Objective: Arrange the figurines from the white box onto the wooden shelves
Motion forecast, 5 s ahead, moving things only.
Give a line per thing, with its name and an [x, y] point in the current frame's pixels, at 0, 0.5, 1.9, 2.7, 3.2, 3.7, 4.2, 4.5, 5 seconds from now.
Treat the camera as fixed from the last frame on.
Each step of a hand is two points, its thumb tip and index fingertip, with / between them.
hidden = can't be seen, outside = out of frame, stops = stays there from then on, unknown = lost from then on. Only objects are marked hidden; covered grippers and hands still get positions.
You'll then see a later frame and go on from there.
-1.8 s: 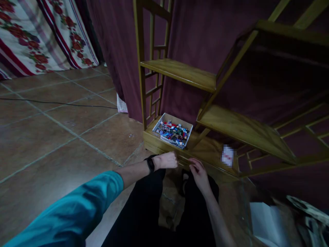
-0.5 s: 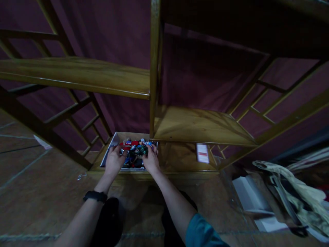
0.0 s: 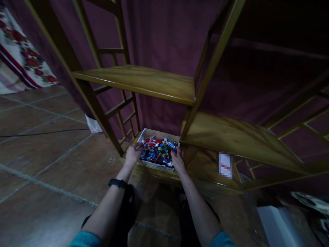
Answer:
green and black figurine: [164, 152] [164, 152] [161, 152] [165, 165] [167, 172] [169, 175] [167, 180] [162, 184] [156, 179]
left hand: [141, 148]/[141, 145] [152, 148]/[152, 146] [162, 164]/[158, 158] [167, 182]/[163, 179] [163, 193]/[163, 189] [158, 191]/[160, 188] [159, 198]/[161, 184] [156, 196]/[159, 192] [155, 191]/[154, 186]
right hand: [173, 152]/[176, 147] [167, 153]/[170, 149] [166, 160]/[167, 151] [172, 175]/[171, 166] [173, 184]/[173, 173] [174, 188]/[173, 179] [171, 197]/[170, 187] [168, 197]/[166, 194] [172, 192]/[171, 185]

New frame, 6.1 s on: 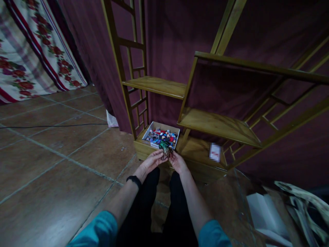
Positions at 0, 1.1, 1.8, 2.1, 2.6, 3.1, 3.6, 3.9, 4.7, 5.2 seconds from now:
left hand: [163, 155]/[164, 151] [166, 155]/[164, 152] [159, 149]/[159, 147] [160, 148]/[160, 149] [162, 151]/[163, 152] [162, 152]/[162, 148] [163, 153]/[163, 150] [164, 154]/[163, 152] [166, 156]/[166, 154] [167, 156]/[167, 155]

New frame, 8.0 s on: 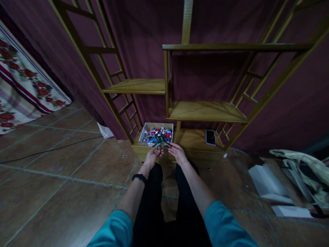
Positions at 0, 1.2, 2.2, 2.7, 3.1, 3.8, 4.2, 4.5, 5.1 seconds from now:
green and black figurine: [161, 141] [164, 143] [164, 148] stops

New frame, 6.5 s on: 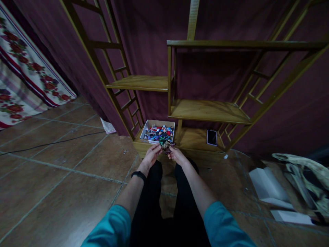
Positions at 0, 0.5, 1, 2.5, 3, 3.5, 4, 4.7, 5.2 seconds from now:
right hand: [169, 146]/[167, 149] [169, 146]/[167, 150] [169, 147]/[167, 150] [171, 146]/[173, 145] stops

